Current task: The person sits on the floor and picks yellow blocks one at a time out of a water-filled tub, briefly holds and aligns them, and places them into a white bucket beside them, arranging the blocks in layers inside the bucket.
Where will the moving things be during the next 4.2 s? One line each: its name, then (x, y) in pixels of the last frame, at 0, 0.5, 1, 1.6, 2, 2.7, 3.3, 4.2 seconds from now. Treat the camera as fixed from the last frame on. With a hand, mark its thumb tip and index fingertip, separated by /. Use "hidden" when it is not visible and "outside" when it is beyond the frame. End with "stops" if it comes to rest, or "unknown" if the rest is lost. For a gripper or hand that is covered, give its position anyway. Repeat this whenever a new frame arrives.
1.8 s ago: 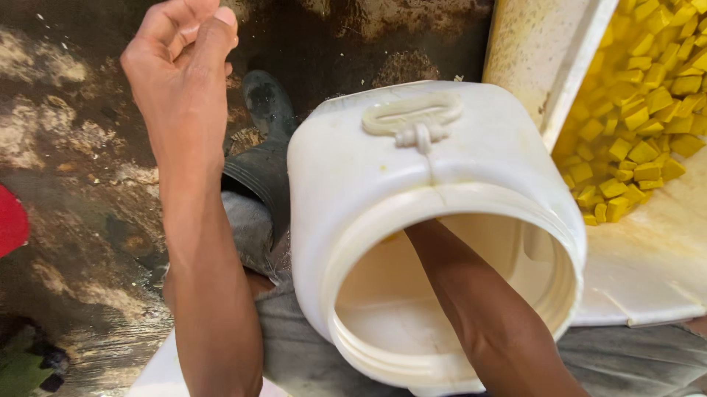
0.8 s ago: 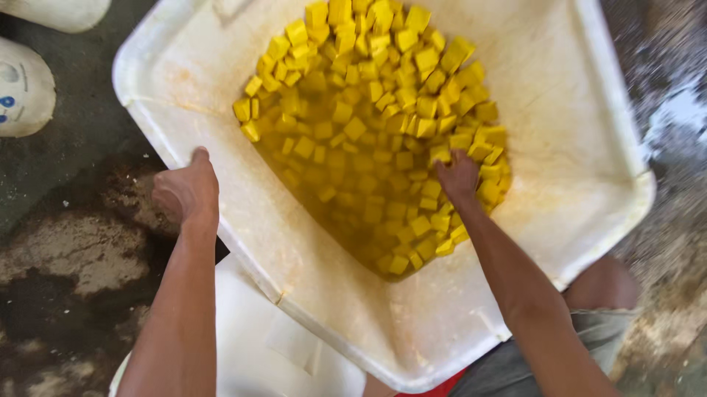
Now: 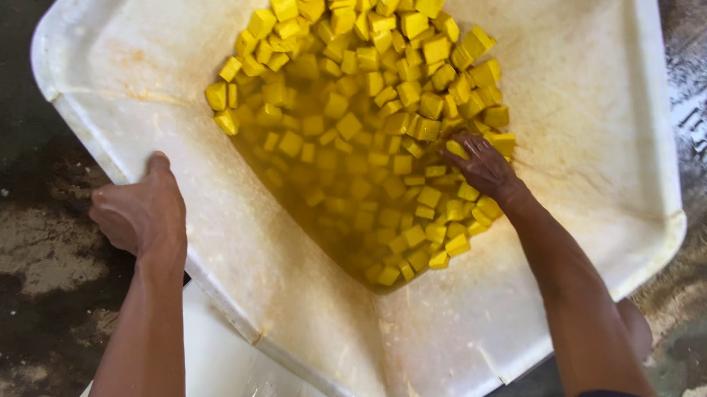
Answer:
stack of yellow blocks: (457, 148) (458, 139) (430, 129) (414, 125) (426, 117) (353, 108) (326, 104) (310, 109)
left hand: (163, 157)/(137, 189) (165, 155)/(141, 191) (166, 155)/(140, 193) (168, 154)/(151, 188) (169, 153)/(155, 183) (171, 151)/(162, 177) (176, 143)/(177, 177) (178, 141)/(181, 169)
right hand: (461, 162)/(438, 148) (447, 151)/(441, 127) (422, 140)/(419, 103) (398, 140)/(409, 100) (408, 125)/(440, 94) (342, 128)/(340, 85) (315, 119)/(335, 83) (299, 121)/(322, 91)

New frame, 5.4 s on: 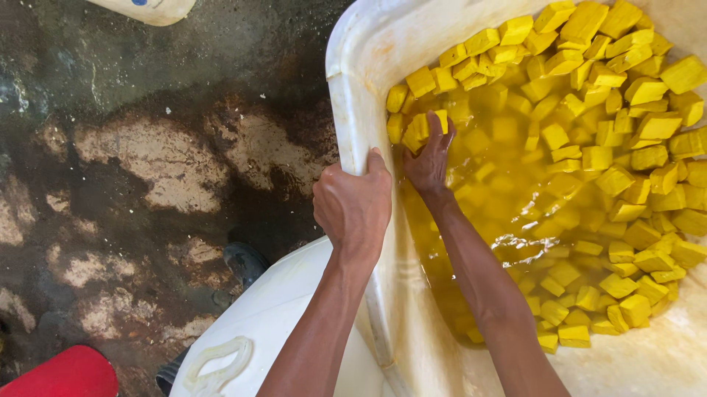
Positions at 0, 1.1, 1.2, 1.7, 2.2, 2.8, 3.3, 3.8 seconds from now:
stack of yellow blocks: (425, 128) outside outside outside outside outside outside outside
left hand: (376, 151)/(360, 172) (400, 387)/(433, 311) outside/(416, 382) outside outside outside outside outside
right hand: (402, 148)/(434, 107) outside/(691, 371) outside outside outside unknown

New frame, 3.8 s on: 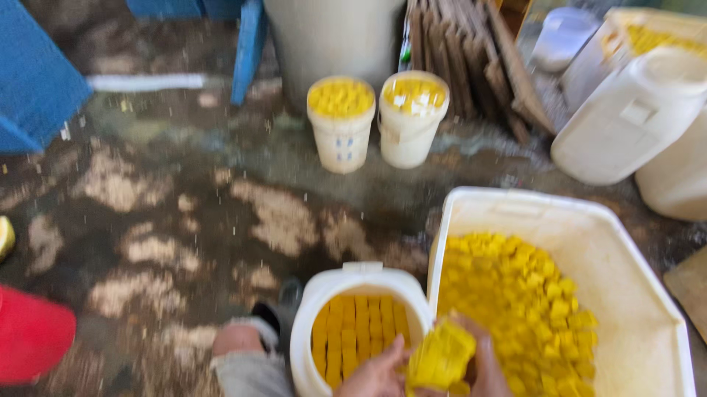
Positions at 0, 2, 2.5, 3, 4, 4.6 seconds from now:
right hand: (424, 355)/(442, 302) (372, 336)/(373, 319) (366, 330)/(365, 318) (353, 337)/(351, 327) (474, 374)/(486, 358) (471, 338)/(475, 328)

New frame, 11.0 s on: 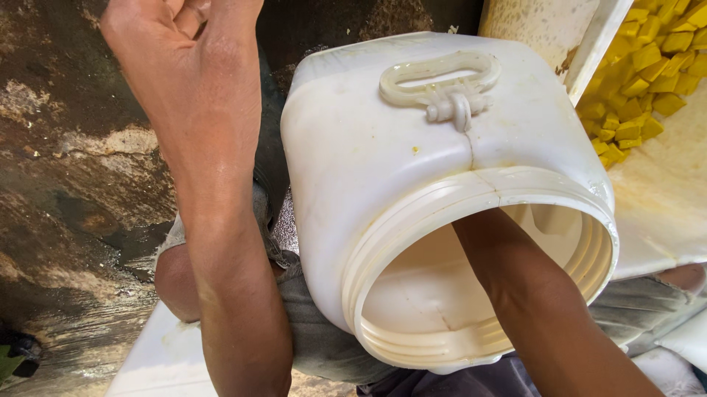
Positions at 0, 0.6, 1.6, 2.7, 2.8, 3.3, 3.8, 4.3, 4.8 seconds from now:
stack of yellow blocks: hidden hidden hidden (593, 129) (592, 129) (584, 138) (585, 122) (578, 134) (534, 140)
left hand: outside/(217, 51) outside outside outside outside outside outside outside outside
right hand: (417, 180)/(413, 164) (393, 176)/(392, 167) (614, 153)/(622, 141) (579, 122)/(604, 112) (578, 127)/(599, 114) (575, 145)/(589, 119) (570, 120)/(604, 102) (562, 139)/(597, 122) (517, 159)/(538, 126)

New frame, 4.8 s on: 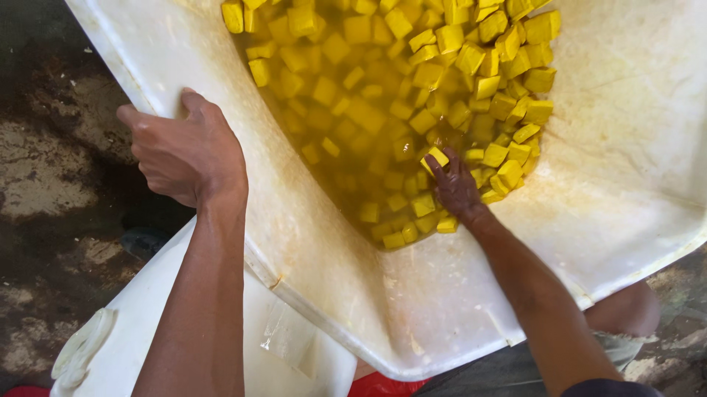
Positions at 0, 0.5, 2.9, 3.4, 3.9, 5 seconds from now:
left hand: (185, 98)/(149, 112) (187, 97)/(149, 112) outside outside outside (205, 74)/(184, 106)
right hand: (435, 182)/(424, 149) (437, 184)/(419, 147) (237, 278)/(225, 245) (235, 277)/(228, 249) (232, 269)/(229, 247) (463, 165)/(481, 160)

